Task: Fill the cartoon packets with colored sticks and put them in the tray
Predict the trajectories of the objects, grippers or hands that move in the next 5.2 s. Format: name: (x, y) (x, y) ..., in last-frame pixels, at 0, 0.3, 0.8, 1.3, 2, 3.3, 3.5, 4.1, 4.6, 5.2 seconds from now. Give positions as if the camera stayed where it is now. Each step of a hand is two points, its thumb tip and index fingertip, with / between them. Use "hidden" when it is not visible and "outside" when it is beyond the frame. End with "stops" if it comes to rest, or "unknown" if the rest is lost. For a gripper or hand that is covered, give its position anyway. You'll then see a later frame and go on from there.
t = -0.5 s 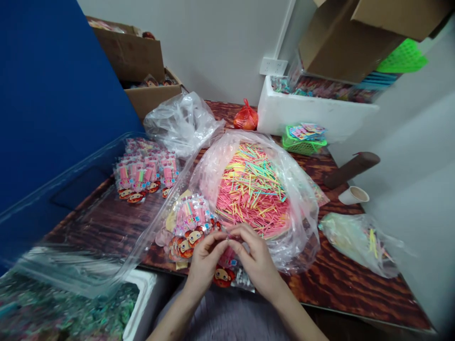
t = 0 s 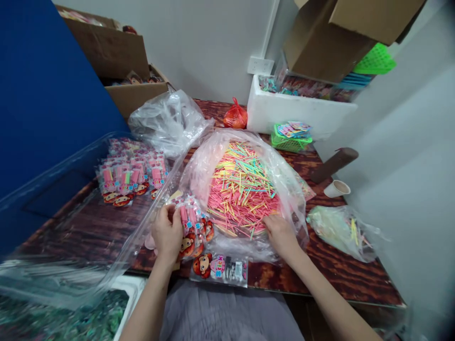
cartoon packet: (219, 268) (219, 268) (219, 268) (219, 268) (219, 268) (229, 268) (231, 269) (219, 261) (213, 263) (225, 259)
small bunch of pink sticks: hidden hidden hidden hidden (244, 225) (248, 234) (248, 234) (247, 234) (245, 225) (247, 211)
left hand: (179, 208)/(175, 204) (176, 211)/(166, 199) (192, 223)/(189, 208) (203, 229)/(205, 217) (240, 234)/(241, 216) (231, 258)/(233, 259) (232, 258)/(238, 253) (219, 236)/(220, 250) (216, 236)/(218, 244) (226, 237)/(231, 244)
right hand: (268, 223)/(262, 225) (270, 227)/(265, 226) (269, 223)/(264, 221) (268, 225)/(265, 225) (250, 224)/(248, 225) (247, 234)/(239, 231) (246, 234)/(237, 231) (247, 234)/(237, 232) (250, 228)/(239, 221) (253, 201)/(243, 204)

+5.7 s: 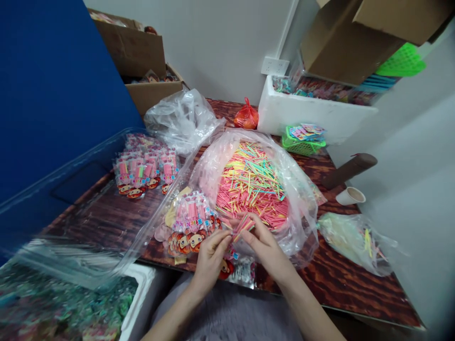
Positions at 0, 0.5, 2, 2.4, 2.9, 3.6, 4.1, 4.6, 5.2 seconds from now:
cartoon packet: (229, 258) (228, 267) (191, 226) stops
small bunch of pink sticks: (243, 228) (228, 247) hidden hidden hidden hidden hidden hidden hidden
small bunch of pink sticks: hidden hidden hidden hidden hidden (294, 208) (259, 229) (254, 226) (259, 234)
left hand: (231, 237)/(237, 235) (232, 243)/(234, 239) (234, 247)/(246, 232) (238, 249)/(247, 234) (245, 249)/(250, 236) (246, 250)/(250, 237) (248, 244)/(253, 228) (244, 224)/(248, 224) (258, 258)/(260, 234)
right hand: (242, 230)/(237, 217) (230, 242)/(222, 242) (293, 207)/(290, 204) (292, 209)/(289, 209) (291, 207)/(284, 207) (292, 209)/(285, 207) (258, 232)/(254, 233) (260, 227)/(256, 230) (255, 236)/(250, 235)

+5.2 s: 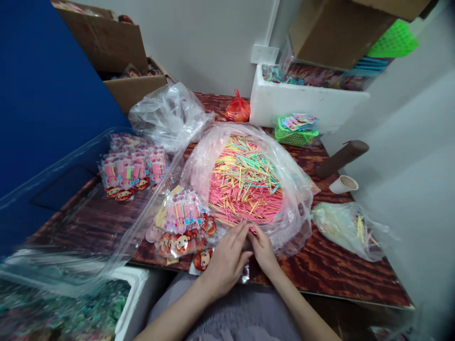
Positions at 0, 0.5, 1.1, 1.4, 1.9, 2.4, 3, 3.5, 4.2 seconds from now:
cartoon packet: (209, 262) (228, 270) (233, 264) (234, 260) (232, 256) (222, 252) (217, 252) (219, 251) (209, 252)
small bunch of pink sticks: (251, 229) (251, 231) (250, 230) (253, 229) (254, 229) (252, 225) (248, 225) (249, 202) (225, 214)
left hand: (249, 253)/(251, 230) (231, 260)/(229, 262) (235, 252)/(237, 255) (234, 253)/(241, 248) (230, 245)/(237, 241) (224, 239)/(231, 236) (218, 232)/(225, 232) (221, 231)/(227, 231) (216, 230)/(221, 229)
right hand: (247, 231)/(242, 230) (247, 232)/(243, 234) (247, 230)/(242, 228) (249, 229)/(244, 230) (249, 229)/(244, 230) (247, 223)/(241, 225) (243, 225)/(238, 226) (251, 194)/(242, 197) (225, 212)/(218, 210)

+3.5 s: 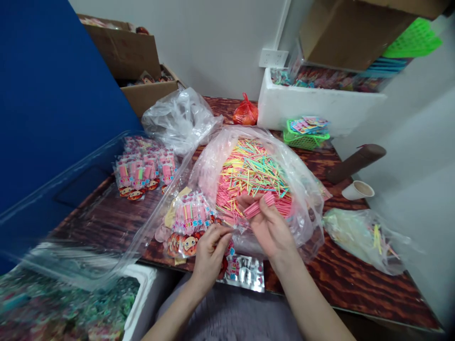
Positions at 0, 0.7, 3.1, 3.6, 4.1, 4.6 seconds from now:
small bunch of pink sticks: (258, 206) (234, 217) hidden hidden hidden hidden
stack of filled cartoon packets: (191, 223) (191, 223) (196, 225) (200, 223) (199, 219) (199, 224)
left hand: (229, 234)/(235, 234) (225, 232)/(229, 232) (195, 229)/(187, 206) (195, 231)/(189, 203) (193, 231)/(173, 206) (193, 237)/(177, 211)
right hand: (261, 197)/(251, 201) (234, 215)/(227, 212) (196, 230)/(200, 211) (199, 231)/(204, 204) (195, 240)/(197, 203) (194, 240)/(196, 209)

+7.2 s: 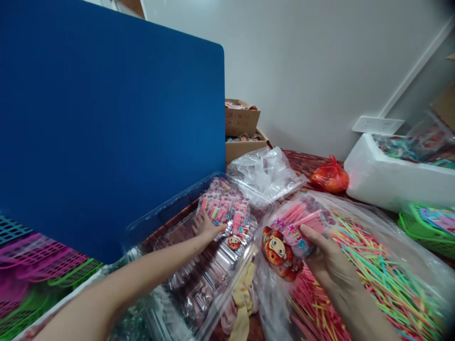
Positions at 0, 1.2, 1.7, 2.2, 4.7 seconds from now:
stack of filled cartoon packets: (291, 237) (294, 251) (295, 250) (295, 252) hidden
right hand: (301, 226)/(303, 220) (301, 240)/(301, 235) (300, 241)/(300, 233) (303, 242)/(305, 235) unknown

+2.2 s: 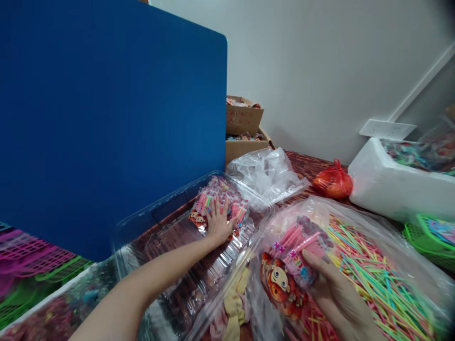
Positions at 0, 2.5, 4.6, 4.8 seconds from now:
stack of filled cartoon packets: (294, 264) hidden (222, 225) (219, 227)
left hand: (234, 217)/(227, 198) (212, 213)/(206, 208) (209, 205)/(197, 196) (212, 202)/(201, 196)

